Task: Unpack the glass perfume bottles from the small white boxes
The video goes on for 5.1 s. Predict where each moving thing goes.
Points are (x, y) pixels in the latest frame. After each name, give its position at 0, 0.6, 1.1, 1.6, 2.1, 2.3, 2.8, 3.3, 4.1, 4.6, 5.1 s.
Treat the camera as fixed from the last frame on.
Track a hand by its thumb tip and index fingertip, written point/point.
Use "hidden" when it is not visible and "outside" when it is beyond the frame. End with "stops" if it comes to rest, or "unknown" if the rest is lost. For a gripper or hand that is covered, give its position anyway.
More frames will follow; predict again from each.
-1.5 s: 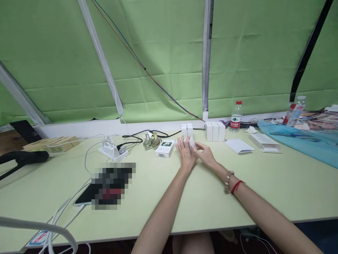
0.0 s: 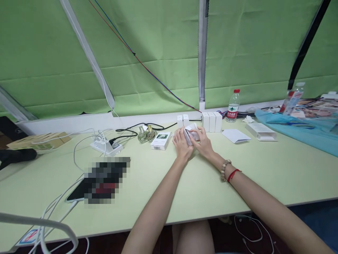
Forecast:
small white perfume box: (190, 136) (190, 137) (190, 135) (190, 135) (192, 136) (192, 136) (189, 135) (188, 135) (180, 140) (187, 140) (194, 140)
round glass perfume bottle: hidden hidden hidden hidden hidden (194, 133) (194, 134) (198, 132) (207, 133) (205, 134) (199, 131)
left hand: (190, 140)/(184, 128) (190, 140)/(185, 128) (190, 142)/(185, 128) (189, 141)/(185, 127) (190, 144)/(189, 129) (190, 144)/(189, 128) (189, 143)/(185, 127) (188, 143)/(185, 126) (176, 138)/(171, 126) unknown
right hand: (191, 137)/(190, 132) (191, 138)/(190, 132) (197, 135)/(191, 133) (190, 139)/(189, 131) (196, 138)/(192, 133) (195, 135)/(194, 130) (199, 130)/(198, 127) (210, 125)/(208, 122) (221, 124)/(217, 121) (218, 124)/(212, 121) (212, 124)/(207, 116)

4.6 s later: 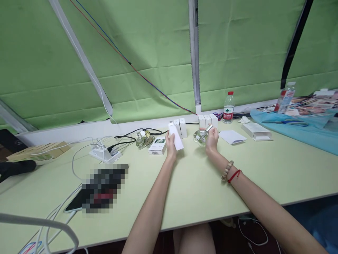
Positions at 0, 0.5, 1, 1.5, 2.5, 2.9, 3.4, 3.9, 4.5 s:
small white perfume box: (184, 144) (191, 143) stops
round glass perfume bottle: (201, 137) (193, 135) (191, 135) (194, 135) hidden hidden hidden hidden hidden
right hand: (213, 126)/(208, 124) (205, 128)/(201, 120) (197, 131)/(192, 126) (199, 127)/(194, 123) (189, 137)/(186, 135) (189, 138)/(187, 137) (197, 133)/(194, 130) (191, 138)/(188, 136) (192, 137)/(190, 133)

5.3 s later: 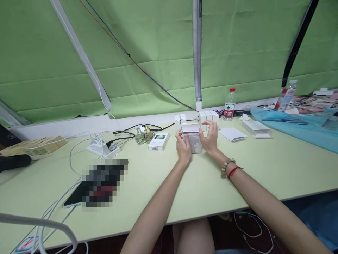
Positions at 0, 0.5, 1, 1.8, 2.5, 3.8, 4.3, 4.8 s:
small white perfume box: (193, 140) (194, 140) (195, 139) (195, 141) (193, 136) (201, 128) (199, 124) (199, 123)
left hand: (186, 135)/(181, 129) (188, 135)/(188, 132) (189, 136)/(191, 132) (191, 136)/(190, 133) (187, 137)/(186, 129) (195, 147)/(196, 145) stops
right hand: (201, 129)/(202, 124) (198, 131)/(196, 129) (203, 124)/(201, 119) (196, 132)/(192, 133) (190, 140)/(193, 129) (198, 136)/(204, 134) (198, 133)/(200, 135) (198, 135)/(195, 133)

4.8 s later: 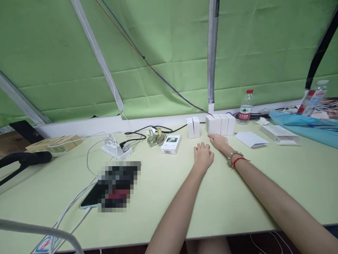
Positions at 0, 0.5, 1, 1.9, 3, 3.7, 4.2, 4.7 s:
small white perfume box: (196, 127) (196, 127) (199, 127) (197, 126) (196, 135) (201, 137) (207, 141) (204, 141)
left hand: (211, 152)/(209, 149) (211, 151)/(207, 148) (209, 151)/(206, 149) (209, 151)/(206, 149) (205, 141)/(196, 137) (202, 143)/(199, 136) (204, 149)/(207, 134) (210, 151)/(201, 132)
right hand: (212, 138)/(208, 136) (202, 133)/(202, 121) (199, 131)/(203, 122) (195, 132)/(197, 121) (204, 137)/(203, 131) (209, 134)/(208, 132) (209, 136)/(207, 136) (207, 142)/(203, 136)

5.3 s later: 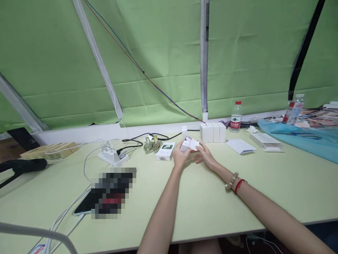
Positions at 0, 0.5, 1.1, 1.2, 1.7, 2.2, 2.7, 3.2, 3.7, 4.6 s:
left hand: (189, 149)/(186, 142) (192, 153)/(189, 140) (192, 155)/(190, 140) (193, 155)/(190, 140) (198, 155)/(194, 141) (195, 154)/(187, 140) (193, 151)/(183, 139) stops
right hand: (196, 147)/(195, 143) (201, 144)/(201, 137) (201, 150)/(196, 144) (199, 151)/(193, 143) (199, 151)/(197, 147) (198, 154)/(195, 149) (197, 154)/(194, 150) (198, 151)/(194, 147) (196, 151)/(192, 147) (193, 151)/(194, 148)

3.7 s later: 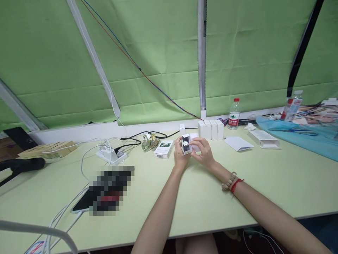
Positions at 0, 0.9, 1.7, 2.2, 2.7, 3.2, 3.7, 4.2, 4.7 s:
small white perfume box: (187, 145) (186, 144) (190, 145) (195, 150) (194, 147) (188, 153) (186, 154) (186, 155) (181, 155)
round glass perfume bottle: (186, 144) (185, 143) (192, 145) hidden hidden hidden hidden (200, 152) (198, 151)
left hand: (191, 148)/(182, 137) (192, 148)/(182, 136) (192, 147)/(188, 138) (195, 157)/(195, 144) (190, 153)/(191, 142) (205, 160)/(199, 145) (202, 161)/(200, 148) (201, 160)/(198, 147) (196, 159)/(193, 146)
right hand: (193, 148)/(189, 145) (190, 149)/(191, 145) (195, 144)/(195, 141) (196, 154)/(196, 151) (200, 145)/(199, 147) (199, 152)/(196, 151) (199, 154)/(195, 153) (199, 152)/(198, 151) (203, 150)/(203, 151)

